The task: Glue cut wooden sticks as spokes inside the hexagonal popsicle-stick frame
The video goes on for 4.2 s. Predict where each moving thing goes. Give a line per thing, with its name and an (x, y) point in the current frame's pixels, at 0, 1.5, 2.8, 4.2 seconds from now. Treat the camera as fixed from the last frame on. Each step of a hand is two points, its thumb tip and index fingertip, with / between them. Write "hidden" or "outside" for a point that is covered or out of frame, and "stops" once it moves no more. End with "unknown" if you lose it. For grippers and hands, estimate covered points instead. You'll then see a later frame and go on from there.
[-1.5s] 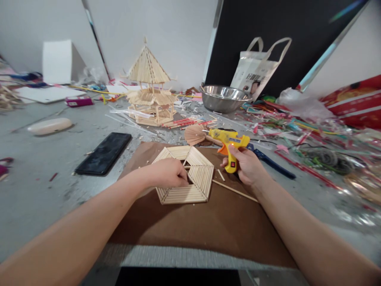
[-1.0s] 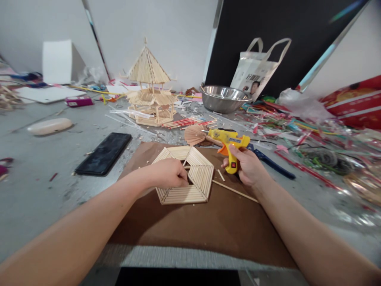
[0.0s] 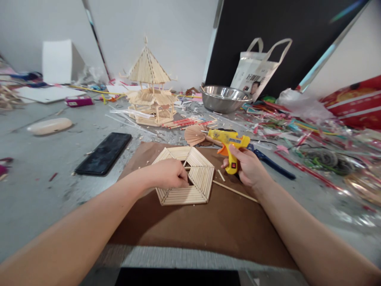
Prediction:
yellow hot glue gun: (231, 144) (231, 144) (237, 160) (210, 182)
left hand: (187, 185)/(185, 188) (186, 186)/(186, 187) (181, 185)/(186, 187) (179, 185)/(186, 186)
right hand: (229, 146)/(226, 146) (228, 146)/(226, 146) (244, 168)/(238, 174) (215, 192)/(207, 186)

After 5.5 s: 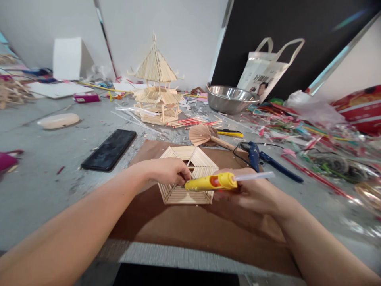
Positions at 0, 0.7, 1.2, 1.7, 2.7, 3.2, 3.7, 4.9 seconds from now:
yellow hot glue gun: (214, 183) (213, 183) (213, 184) (217, 182) (246, 158) (257, 145) stops
right hand: (220, 194)/(212, 189) (217, 194)/(210, 186) (218, 194)/(212, 187) (222, 192)/(215, 187) (247, 167)/(243, 167) (262, 146)/(248, 151) (261, 148)/(249, 153) (260, 146)/(247, 149)

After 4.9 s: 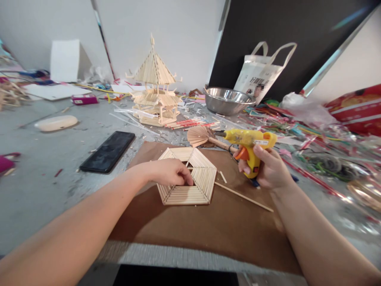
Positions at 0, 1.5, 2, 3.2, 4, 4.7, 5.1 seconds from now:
yellow hot glue gun: (250, 145) (238, 164) (228, 170) (227, 171) (231, 166) (240, 143) (224, 142)
left hand: (181, 183)/(192, 186) (183, 185)/(192, 186) (182, 185)/(191, 188) (182, 185)/(190, 188) (182, 184)/(190, 188) (186, 164)/(191, 164) (186, 152)/(189, 151)
right hand: (255, 147)/(243, 150) (243, 175)/(239, 177) (232, 181)/(227, 178) (232, 183)/(224, 177) (233, 173)/(232, 174) (237, 145)/(239, 147) (226, 147)/(226, 146)

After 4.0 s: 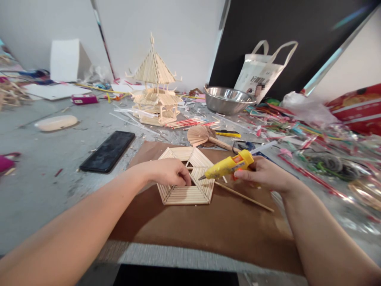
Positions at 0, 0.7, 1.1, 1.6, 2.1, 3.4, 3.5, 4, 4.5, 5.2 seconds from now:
yellow hot glue gun: (231, 165) (240, 142) (224, 142) stops
long wooden stick: (244, 196) (244, 196) (244, 196) (244, 196) (237, 163) (203, 182) stops
left hand: (182, 184)/(190, 187) (186, 164)/(191, 164) (186, 152)/(189, 151) (182, 151)/(186, 146) (188, 151)/(190, 149) (188, 167)/(188, 170) (188, 167)/(188, 170) (186, 169)/(188, 172) stops
right hand: (233, 173)/(232, 174) (237, 145)/(239, 147) (226, 146)/(226, 145) (227, 178)/(228, 178) (229, 164)/(227, 164) (213, 180)/(211, 181) (212, 180)/(211, 182) (210, 182)/(209, 184) stops

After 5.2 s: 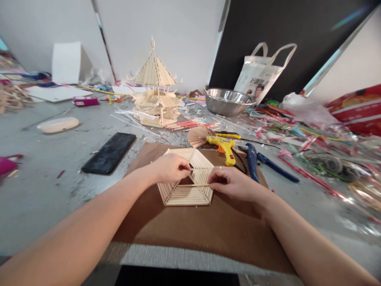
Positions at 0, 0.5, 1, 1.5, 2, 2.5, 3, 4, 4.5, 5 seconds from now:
long wooden stick: (201, 185) (200, 184) (200, 184) (200, 184) (201, 185) (202, 185) (202, 184) (205, 142) (197, 131) (202, 135)
dark blue cutting pliers: (258, 159) (258, 159) (258, 159) (258, 159) (258, 159) (258, 159) (258, 159) (278, 145) (285, 140) (281, 139)
left hand: (188, 173)/(190, 175) (188, 173)/(190, 174) (188, 173)/(190, 175) (191, 176)/(188, 179) (192, 183)/(192, 185) (191, 183)/(193, 184) (194, 183)/(193, 184) (190, 152)/(187, 157) (186, 144)/(182, 152) (191, 147)/(187, 156)

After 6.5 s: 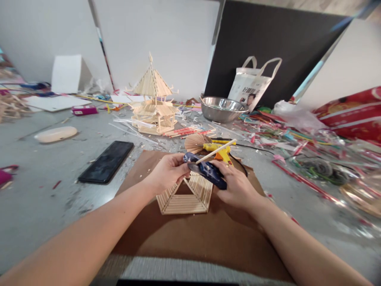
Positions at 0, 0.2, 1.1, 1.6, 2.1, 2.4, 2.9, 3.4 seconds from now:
long wooden stick: (212, 154) (212, 153) (211, 150) (207, 148) (201, 146) (200, 149) (199, 144) (203, 145)
dark blue cutting pliers: (208, 171) (207, 171) (208, 171) (207, 170) (203, 166) stops
left hand: (198, 166)/(193, 169) (198, 164)/(192, 171) (194, 166)/(195, 171) (193, 164)/(192, 170) (190, 160)/(186, 170) (189, 161)/(185, 170) (186, 156)/(184, 162) (187, 159)/(188, 163)
right hand: (218, 185)/(208, 164) (216, 185)/(209, 164) (215, 184)/(209, 168) (212, 182)/(210, 176) (205, 177)/(208, 178) (205, 179)/(208, 183) (204, 179)/(203, 176) (206, 179)/(203, 162)

